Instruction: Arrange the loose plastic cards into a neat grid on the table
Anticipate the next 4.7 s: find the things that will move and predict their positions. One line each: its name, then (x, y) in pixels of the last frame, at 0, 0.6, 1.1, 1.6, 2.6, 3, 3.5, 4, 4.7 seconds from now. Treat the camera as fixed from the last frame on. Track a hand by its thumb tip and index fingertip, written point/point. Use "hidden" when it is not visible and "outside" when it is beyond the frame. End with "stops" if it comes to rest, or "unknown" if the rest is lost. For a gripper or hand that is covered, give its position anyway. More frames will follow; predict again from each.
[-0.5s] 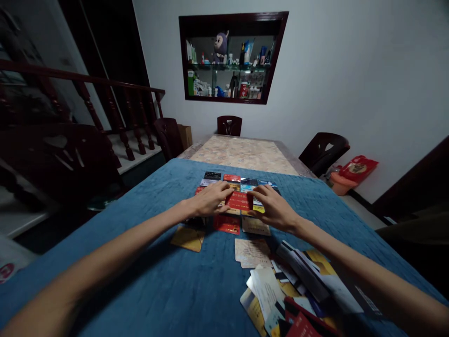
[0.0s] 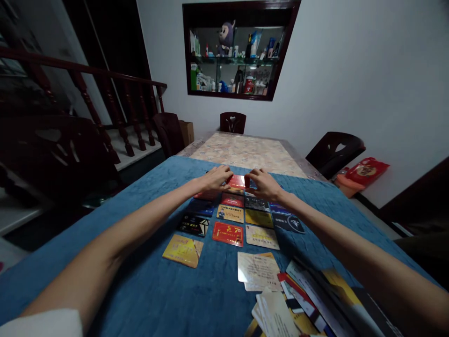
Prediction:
left hand: (229, 187)/(230, 182) (228, 180)/(230, 178) (228, 181)/(227, 181) (228, 182)/(229, 180) (224, 176)/(227, 178) (228, 186)/(229, 187) (229, 216)/(231, 219) (244, 284)/(242, 287) outside/(246, 318)
right hand: (246, 189)/(246, 184) (243, 182)/(242, 177) (243, 183)/(242, 180) (242, 184)/(241, 182) (248, 181)/(244, 180) (250, 188)/(247, 190) (258, 211)/(255, 215) (263, 249)/(260, 253) (263, 294)/(254, 293)

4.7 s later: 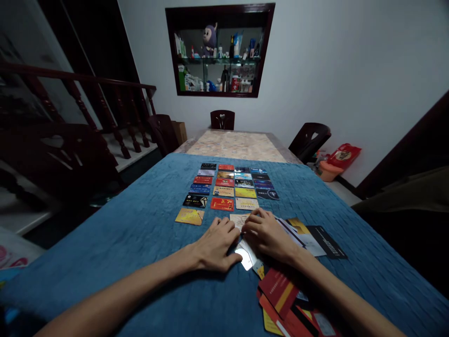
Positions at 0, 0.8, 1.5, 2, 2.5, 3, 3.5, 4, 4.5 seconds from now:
gold plastic card: (243, 257) (241, 253) (224, 245) (221, 243) (221, 237) (238, 229) (239, 224) (237, 226) (230, 226)
left hand: (241, 261)/(236, 247) (240, 266)/(234, 245) (215, 257)/(217, 241) (211, 253)/(213, 241) (225, 243)/(221, 238) (225, 238)/(230, 218) (222, 230)/(224, 230) (220, 225)/(227, 225) (217, 223)/(226, 222)
right hand: (246, 232)/(241, 234) (245, 236)/(240, 236) (232, 260)/(229, 239) (232, 258)/(227, 240) (231, 239)/(224, 238) (241, 233)/(236, 231) (241, 229)/(240, 228) (247, 229)/(239, 218) (243, 232)/(233, 217)

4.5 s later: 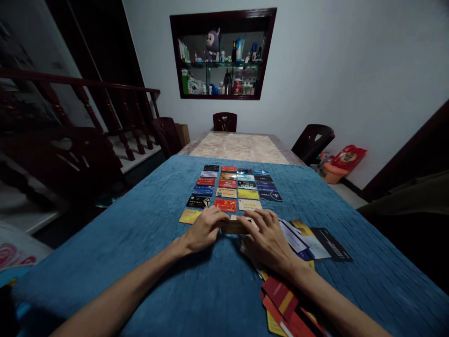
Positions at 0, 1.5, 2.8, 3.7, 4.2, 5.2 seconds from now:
gold plastic card: (234, 227) (237, 223) (234, 208) (228, 174) stops
left hand: (220, 224)/(230, 223) (225, 232)/(232, 215) (225, 218)/(229, 205) (220, 178)/(222, 177) (220, 177)/(223, 176) (219, 179)/(221, 179)
right hand: (246, 233)/(237, 218) (250, 230)/(242, 216) (247, 216)/(238, 204) (238, 181)/(235, 178) stops

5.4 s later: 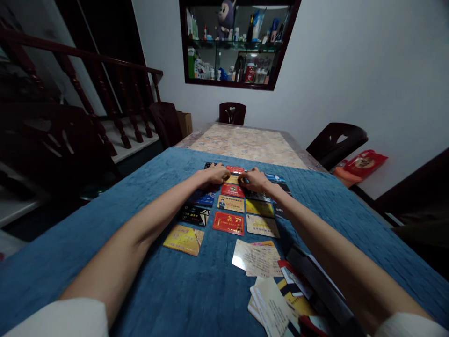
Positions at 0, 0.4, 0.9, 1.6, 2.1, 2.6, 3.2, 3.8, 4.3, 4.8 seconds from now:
pale gold card with white back: (253, 257) (253, 257) (253, 257) (253, 257) (253, 257) (248, 257) (237, 256) (236, 249) stops
left hand: (221, 182)/(224, 183) (222, 181)/(224, 184) (221, 180)/(226, 183) (226, 185)/(228, 183) (221, 210)/(226, 209) (241, 275)/(247, 264) (228, 269)/(226, 271) (222, 251)/(227, 255) (218, 250)/(233, 243) (220, 253)/(233, 243)
right hand: (242, 185)/(239, 182) (243, 185)/(240, 183) (242, 184)/(239, 183) (249, 181)/(246, 184) (255, 208)/(254, 211) (254, 249)/(252, 248) (243, 273)/(244, 264) (251, 260)/(241, 255) (255, 261)/(241, 247) (251, 258)/(240, 240)

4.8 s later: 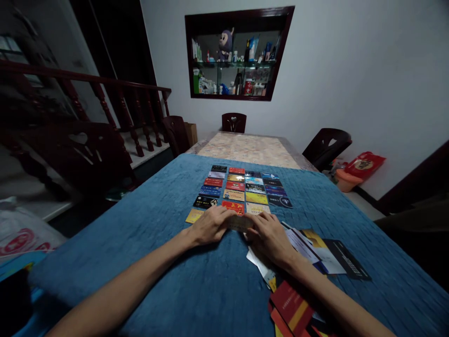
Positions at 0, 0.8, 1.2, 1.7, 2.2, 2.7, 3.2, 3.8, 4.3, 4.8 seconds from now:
pale gold card with white back: (239, 223) (238, 223) (239, 222) (241, 220) (255, 200) (260, 205) (260, 209) stops
left hand: (227, 225)/(236, 218) (228, 232)/(237, 215) (229, 230)/(237, 213) (230, 227)/(238, 211) (244, 207)/(250, 194) (250, 210)/(249, 208) (250, 214)/(249, 213) stops
right hand: (249, 228)/(241, 216) (250, 233)/(243, 214) (251, 232)/(245, 214) (254, 227)/(247, 210) (266, 208)/(259, 191) (270, 212)/(266, 208) (269, 216)/(266, 212) stops

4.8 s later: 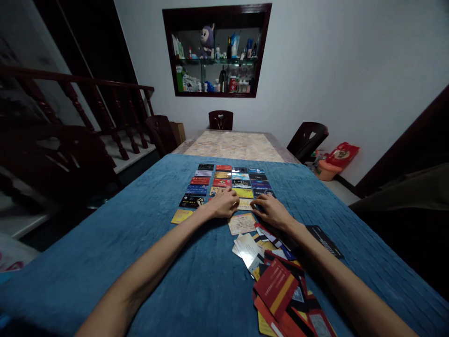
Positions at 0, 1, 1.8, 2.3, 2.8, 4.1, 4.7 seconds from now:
dark purple card with striped pale back: hidden (284, 234) (283, 234) (286, 232) (285, 227) (287, 220) (289, 220)
left hand: (237, 207)/(236, 209) (265, 231)/(273, 228) (270, 237)/(276, 233) (273, 241)/(267, 240) (271, 222)/(268, 226) (268, 224)/(274, 223) (278, 221)/(281, 222)
right hand: (252, 209)/(249, 206) (282, 218)/(281, 221) (281, 245)/(278, 231) (288, 244)/(283, 237) (296, 233)/(286, 232) (297, 215)/(293, 213) (292, 221)/(287, 220)

